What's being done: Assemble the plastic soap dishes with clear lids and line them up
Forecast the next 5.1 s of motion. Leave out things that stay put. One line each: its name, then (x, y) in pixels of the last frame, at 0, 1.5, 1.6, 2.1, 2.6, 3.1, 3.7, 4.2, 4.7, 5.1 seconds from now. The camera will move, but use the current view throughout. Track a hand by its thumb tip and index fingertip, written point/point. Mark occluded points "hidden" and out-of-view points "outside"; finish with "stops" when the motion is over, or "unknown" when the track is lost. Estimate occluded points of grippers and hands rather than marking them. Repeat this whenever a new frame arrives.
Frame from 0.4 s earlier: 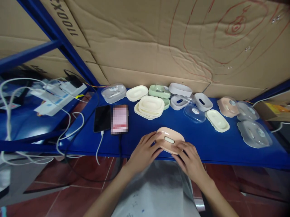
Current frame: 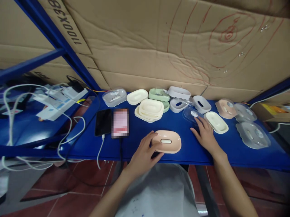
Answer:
pink slotted soap dish insert: (166, 142) (167, 142) (167, 141) (161, 138) (142, 143) (149, 141) (151, 121) stops
clear lid with sticker: (193, 116) (167, 139) (167, 138) (160, 135) (142, 140) (148, 138) (150, 118) stops
cream soap dish base: (151, 108) (151, 108) (151, 108) (151, 108) (153, 106) (186, 122) (206, 131) (206, 135) stops
cream soap dish base: (150, 113) (150, 113) (150, 113) (150, 113) (150, 111) (173, 121) (184, 129) (180, 123) stops
cream soap dish base: (146, 116) (146, 116) (146, 116) (146, 116) (146, 114) (167, 126) (177, 132) (165, 142) (165, 145) (165, 144)
left hand: (160, 151)/(162, 145) (161, 153)/(161, 139) (161, 153)/(161, 138) (154, 149)/(152, 136) (137, 155)/(132, 144) (143, 153)/(139, 142) (168, 145)/(175, 134) (161, 154)/(164, 151) (162, 156)/(163, 155) (163, 155)/(163, 154)
right hand: (193, 127)/(195, 117) (176, 153)/(169, 144) (175, 153)/(170, 143) (178, 131)/(170, 122) (144, 121)/(138, 111) (179, 135)/(174, 127) (202, 143)/(200, 133) (183, 133)/(181, 126) (186, 102)/(189, 96) (188, 106)/(193, 98)

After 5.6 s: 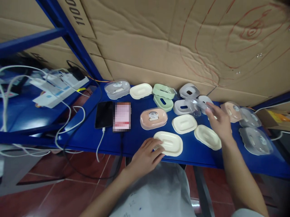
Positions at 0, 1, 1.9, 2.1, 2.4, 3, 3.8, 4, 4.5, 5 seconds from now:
cream soap dish base: (168, 143) (168, 145) (168, 150) (168, 151) (168, 153) hidden hidden hidden hidden hidden
gray slotted soap dish insert: (184, 107) (185, 107) (170, 150) (171, 147) (174, 142) (169, 145) (169, 142) (169, 142) (170, 144) (169, 145)
clear lid with sticker: (201, 107) hidden (200, 123) (200, 123) (200, 123) (200, 123) (200, 123) (200, 123) (200, 123) (201, 125)
left hand: (163, 154)/(164, 152) (162, 154)/(164, 153) (165, 163)/(165, 151) (166, 167)/(162, 142) (165, 153)/(166, 136) (159, 154)/(160, 141) (127, 127)/(122, 119) (124, 127)/(119, 122) (162, 156)/(166, 145) (161, 153)/(162, 147)
right hand: (205, 110)/(206, 103) (184, 114)/(181, 110) (170, 169)/(165, 164) (177, 160)/(177, 147) (179, 155)/(178, 146) (174, 158)/(170, 149) (174, 156)/(169, 147) (173, 155)/(169, 146) (174, 157)/(169, 148) (196, 139)/(201, 128)

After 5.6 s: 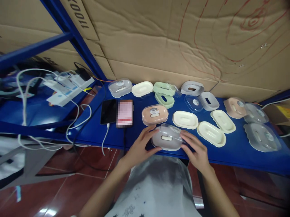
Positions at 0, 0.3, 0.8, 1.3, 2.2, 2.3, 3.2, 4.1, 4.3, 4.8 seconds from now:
pink slotted soap dish insert: (155, 115) (155, 115) (155, 115) (155, 115) (167, 130) (167, 130) (158, 121) stops
clear lid with sticker: (155, 112) (155, 112) (155, 112) (155, 112) (167, 127) (167, 126) (158, 118) stops
cream soap dish base: (142, 89) (142, 89) (142, 89) (142, 89) (142, 89) (142, 89) (155, 107) (172, 145) (172, 145) (171, 149)
gray slotted soap dish insert: (167, 139) (167, 139) (166, 139) (159, 137) (149, 106) (145, 104) stops
clear lid with sticker: (169, 134) (167, 136) (166, 136) (159, 132) (146, 102) stops
green slotted soap dish insert: (164, 99) (164, 99) (164, 99) (164, 99) (164, 99) (164, 99) (164, 99) (181, 115) (186, 134) (172, 142)
left hand: (159, 148)/(159, 130) (159, 149)/(160, 133) (161, 151)/(161, 134) (153, 148)/(150, 129) (144, 108)/(142, 96) (142, 99)/(143, 92) (149, 119)/(152, 114) (167, 156)/(171, 151) (162, 154)/(167, 142) (162, 152)/(164, 146)
right hand: (181, 145)/(179, 136) (174, 152)/(169, 143) (174, 152)/(168, 145) (179, 123)/(173, 113) (175, 141)/(171, 128) (177, 138)/(175, 126) (188, 133)/(183, 123) (190, 126)/(187, 117) (197, 150)/(193, 141) (179, 157)/(175, 149)

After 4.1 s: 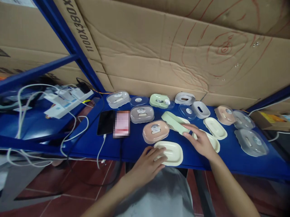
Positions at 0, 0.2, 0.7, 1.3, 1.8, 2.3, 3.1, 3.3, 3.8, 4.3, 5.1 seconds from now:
cream soap dish base: (208, 142) (208, 142) (208, 142) (208, 142) (186, 142) (197, 138) (191, 140) stops
green slotted soap dish insert: (175, 123) (181, 141) (168, 150) stops
clear lid with sticker: (166, 104) (166, 104) (166, 104) (166, 104) (166, 104) (166, 104) (161, 108) (162, 107) (173, 142) (167, 151) (169, 149)
left hand: (163, 165)/(167, 160) (159, 163)/(163, 150) (159, 161)/(160, 154) (158, 161)/(161, 157) (159, 161)/(162, 150) (159, 161)/(161, 156) (159, 162)/(161, 156) (159, 162)/(161, 156) (160, 162)/(160, 144) (161, 164)/(160, 143) (160, 163)/(162, 147)
right hand: (183, 133)/(180, 125) (192, 157)/(188, 148) (176, 166)/(171, 157) (186, 156)/(185, 143) (192, 155)/(188, 147) (201, 147)/(199, 143) (163, 116)/(161, 100) (164, 112)/(163, 99) (183, 155)/(181, 139) (168, 161)/(169, 145) (182, 142)/(179, 131)

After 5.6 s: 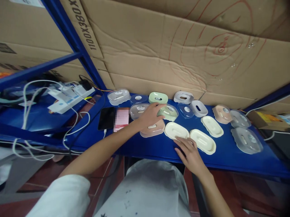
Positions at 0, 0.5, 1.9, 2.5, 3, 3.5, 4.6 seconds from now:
cream soap dish base: (203, 142) (203, 142) (186, 156) (169, 148) (169, 148) hidden hidden
cream soap dish base: (177, 131) (177, 133) (176, 131) (180, 126) (183, 127) stops
green slotted soap dish insert: (158, 98) (159, 98) (159, 142) (163, 138) (168, 140) (168, 143) (165, 143)
clear lid with sticker: (186, 110) (186, 110) (186, 110) (186, 110) (186, 110) (186, 110) (192, 134)
left hand: (163, 116)/(166, 106) (158, 107)/(162, 104) (154, 153)/(160, 148) (163, 150)/(167, 145) (163, 158)/(164, 142) (161, 155)/(161, 148) (157, 153)/(158, 139)
right hand: (177, 149)/(173, 140) (179, 150)/(176, 141) (185, 169)/(182, 160) (184, 144)/(184, 132) (176, 151)/(176, 143) (173, 157)/(168, 148) (195, 139)/(193, 127)

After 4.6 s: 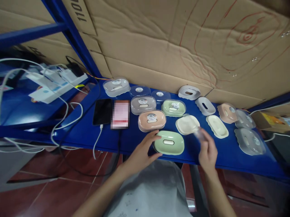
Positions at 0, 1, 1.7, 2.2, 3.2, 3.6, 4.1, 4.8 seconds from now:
green slotted soap dish insert: (169, 143) (170, 142) (169, 142) (169, 141) (191, 104) (189, 104) (185, 102) (193, 113)
clear lid with sticker: (198, 134) (172, 140) (172, 142) (171, 140) (194, 102) (192, 101) (187, 101) (196, 111)
clear lid with sticker: (140, 91) (140, 91) (140, 91) (140, 91) (143, 90) (160, 94) (170, 144) (166, 138)
left hand: (160, 152)/(161, 139) (160, 152)/(163, 135) (160, 153)/(163, 137) (161, 152)/(163, 135) (142, 98)/(147, 87) (160, 107)/(165, 89) (168, 158)/(175, 141) (166, 148)/(169, 137)
right hand: (202, 140)/(201, 127) (174, 154)/(171, 142) (175, 155)/(171, 145) (173, 153)/(170, 142) (195, 111)/(193, 103) (192, 111)/(192, 102) (186, 110)/(188, 101) (206, 115)/(204, 110)

